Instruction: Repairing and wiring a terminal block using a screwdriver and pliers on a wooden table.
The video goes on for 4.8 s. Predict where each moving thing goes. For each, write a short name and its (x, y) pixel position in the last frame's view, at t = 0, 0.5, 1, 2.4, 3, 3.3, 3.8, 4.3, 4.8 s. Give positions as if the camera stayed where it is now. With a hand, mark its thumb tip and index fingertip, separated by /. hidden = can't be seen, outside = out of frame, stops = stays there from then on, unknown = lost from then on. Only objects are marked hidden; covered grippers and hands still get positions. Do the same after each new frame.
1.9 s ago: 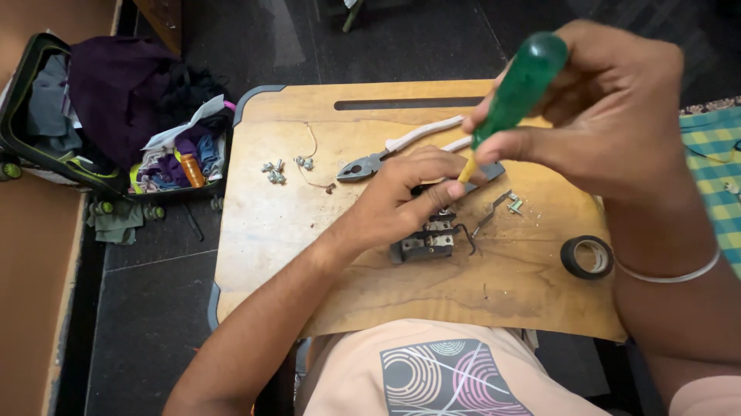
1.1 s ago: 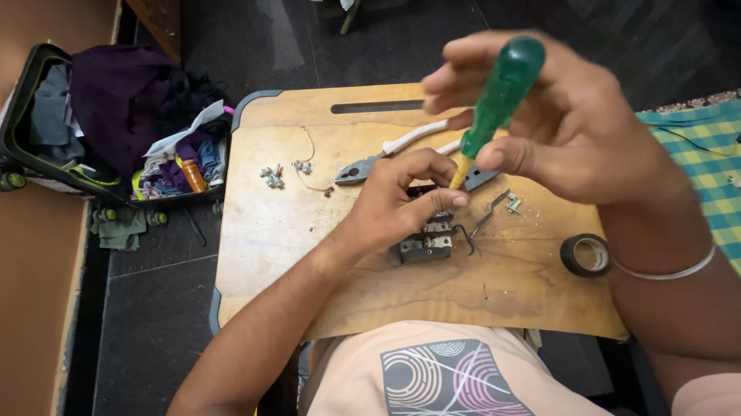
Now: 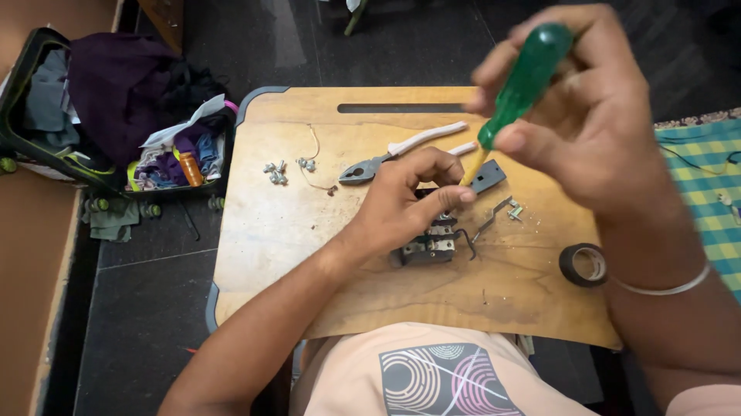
green-handled screwdriver: (505, 113) (512, 114) (509, 118) (505, 132) (516, 137) (490, 127) (507, 123) (504, 117) (515, 105)
small terminal screw with washer: (310, 165) (310, 165) (310, 165) (310, 165) (310, 165) (310, 165) (310, 165) (310, 165) (337, 168)
left hand: (470, 197)/(460, 182) (474, 205)/(470, 176) (470, 203)/(478, 175) (464, 200)/(471, 187) (464, 197)/(476, 186) (476, 208)/(471, 179) (476, 204)/(475, 172) (471, 200)/(461, 186) (362, 129)/(357, 120)
right hand: (498, 133)/(527, 58) (481, 145)/(534, 81) (487, 138)/(534, 74) (493, 151)/(478, 97) (505, 162)/(480, 84) (479, 147)/(498, 101) (488, 142)/(487, 98) (473, 133)/(483, 102) (483, 120)/(493, 84)

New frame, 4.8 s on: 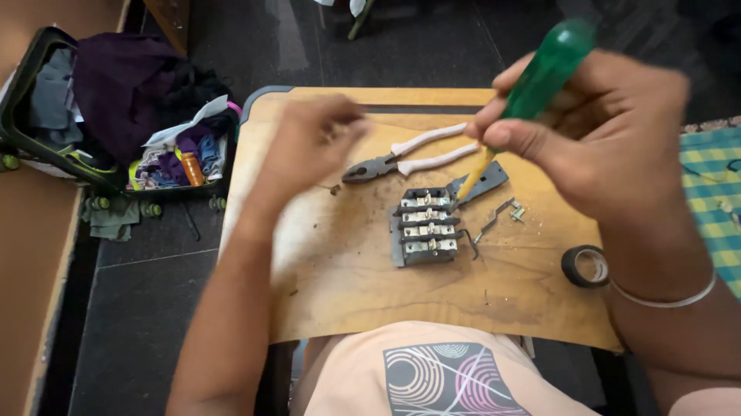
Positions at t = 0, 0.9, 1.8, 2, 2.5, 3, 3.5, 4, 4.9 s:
green-handled screwdriver: (520, 106) (559, 90) (564, 119) (562, 124) (571, 122) (561, 130) (545, 138) (549, 135) (543, 138)
small terminal screw with washer: (349, 166) (402, 172) hidden hidden hidden (456, 221) (454, 218) hidden hidden
left hand: (367, 129)/(363, 120) (391, 182)/(398, 169) (448, 245)/(443, 233) (447, 245)/(445, 228) (453, 242)/(455, 233) (448, 221)/(459, 216) (446, 208)/(461, 198) (456, 222)/(473, 201) (463, 223)/(471, 205)
right hand: (488, 119)/(500, 85) (525, 88)/(550, 65) (529, 133)/(542, 94) (530, 137)/(541, 96) (541, 136)/(560, 100) (528, 149)/(544, 112) (512, 159)/(522, 119) (520, 157)/(527, 116) (513, 169)/(514, 129)

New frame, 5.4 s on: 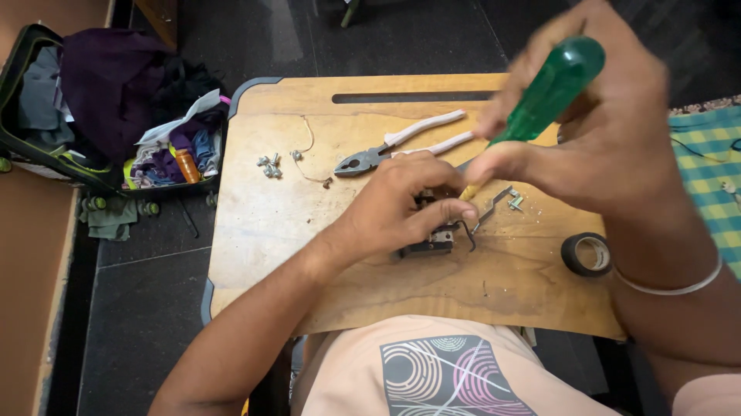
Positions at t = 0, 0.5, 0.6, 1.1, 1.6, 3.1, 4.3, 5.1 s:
green-handled screwdriver: (526, 120) (525, 126) (521, 125) (510, 128) (508, 120) (511, 128) (511, 128) (513, 137)
left hand: (473, 216)/(465, 194) (476, 216)/(471, 185) (474, 213)/(466, 190) (470, 211)/(465, 191) (470, 209)/(472, 187) (475, 207)/(463, 185) (471, 205)/(464, 188) (466, 201)/(483, 183)
right hand: (475, 172)/(519, 80) (500, 159)/(564, 67) (505, 175)/(509, 39) (497, 187)/(512, 54) (505, 182)/(480, 47) (493, 177)/(526, 87) (495, 199)/(518, 77) (499, 167)/(507, 96)

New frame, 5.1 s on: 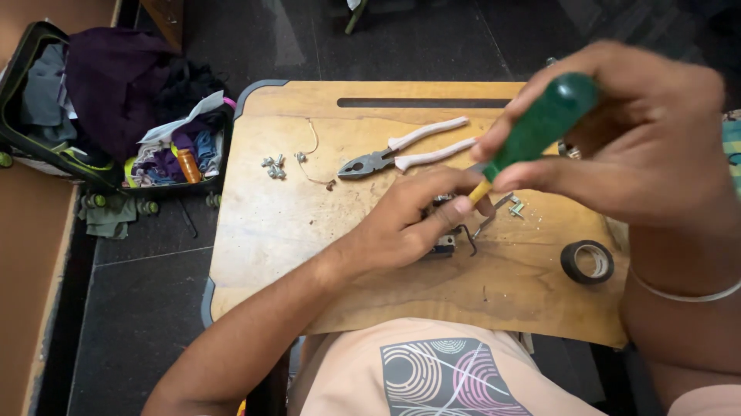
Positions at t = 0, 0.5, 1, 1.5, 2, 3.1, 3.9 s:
green-handled screwdriver: (521, 143) (518, 136) (518, 146) (516, 141) (506, 138) (580, 82) (558, 82)
left hand: (472, 206)/(488, 188) (478, 209)/(493, 184) (484, 222)/(489, 176) (487, 217)/(462, 201) (468, 283)/(478, 162) (353, 154)/(348, 131) (298, 154)/(294, 151)
right hand: (506, 173)/(516, 103) (497, 170)/(509, 108) (500, 174)/(496, 127) (484, 179)/(509, 133) (465, 163)/(520, 125) (556, 94)/(599, 41) (548, 107)/(584, 72)

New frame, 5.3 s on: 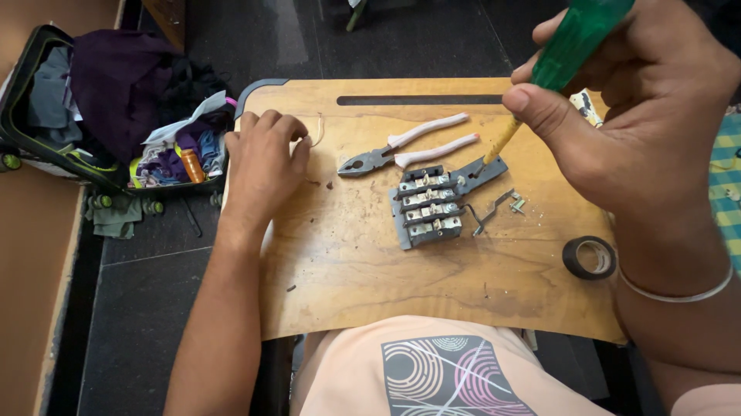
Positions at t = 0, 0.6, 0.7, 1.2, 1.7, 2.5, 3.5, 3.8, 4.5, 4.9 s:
green-handled screwdriver: (549, 74) (570, 72) (560, 79) (574, 120) (582, 132) (612, 163) (604, 142) (594, 126) (599, 135) (609, 149)
small terminal screw with washer: hidden (470, 219) (470, 219) (466, 218) (463, 218) (458, 211) (457, 212) (458, 211) (458, 213) hidden
left hand: (304, 142)/(301, 137) (461, 236)/(464, 224) (460, 236)/(462, 224) (461, 236)/(464, 214) (456, 232)/(456, 217) (454, 224)/(453, 211) (456, 223)/(453, 210) (454, 223)/(452, 210) (440, 236)/(451, 208) (444, 237)/(457, 213)
right hand: (530, 90)/(561, 62) (548, 91)/(581, 63) (539, 95)/(565, 61) (541, 136)/(563, 97) (551, 140)/(570, 104) (587, 177)/(599, 155) (587, 158)/(589, 134) (581, 138)/(580, 115) (584, 144)/(582, 123) (588, 167)/(603, 148)

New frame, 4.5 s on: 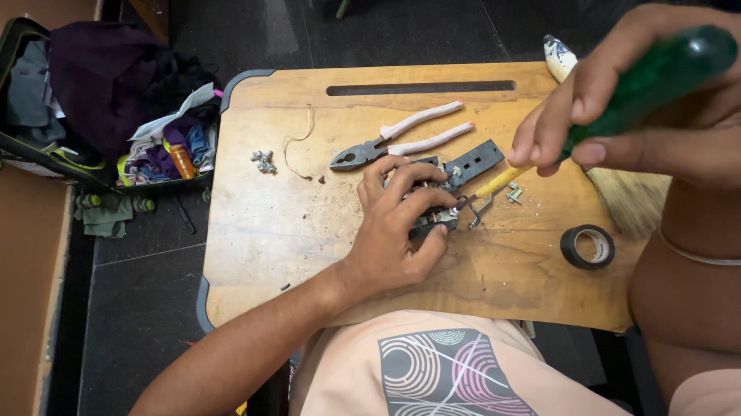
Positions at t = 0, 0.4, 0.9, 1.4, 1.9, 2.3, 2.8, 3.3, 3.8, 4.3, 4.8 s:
green-handled screwdriver: (596, 127) (607, 142) (610, 145) (607, 158) (545, 131) (520, 123) (557, 136) (543, 127) (539, 128) (542, 135) (546, 137)
black terminal block with metal bracket: (426, 199) (426, 198) (426, 198) (426, 197) (428, 205) (442, 196) stops
left hand: (436, 233)/(446, 204) (439, 234)/(452, 209) (440, 234)/(450, 207) (441, 233)/(448, 206) (451, 218)/(450, 185) (485, 200)/(481, 177) (501, 211)/(492, 176) (495, 209)/(491, 168) (484, 188)/(507, 161) (486, 188)/(501, 173) (490, 190)/(508, 172)
right hand: (580, 137)/(579, 115) (585, 160)/(601, 141) (572, 169)/(594, 149) (563, 182)/(590, 168) (519, 163)/(559, 93) (496, 170)/(555, 61) (524, 169)/(559, 64) (496, 155)/(559, 79) (510, 145)/(561, 65) (520, 152)/(526, 97) (547, 146)/(529, 72)

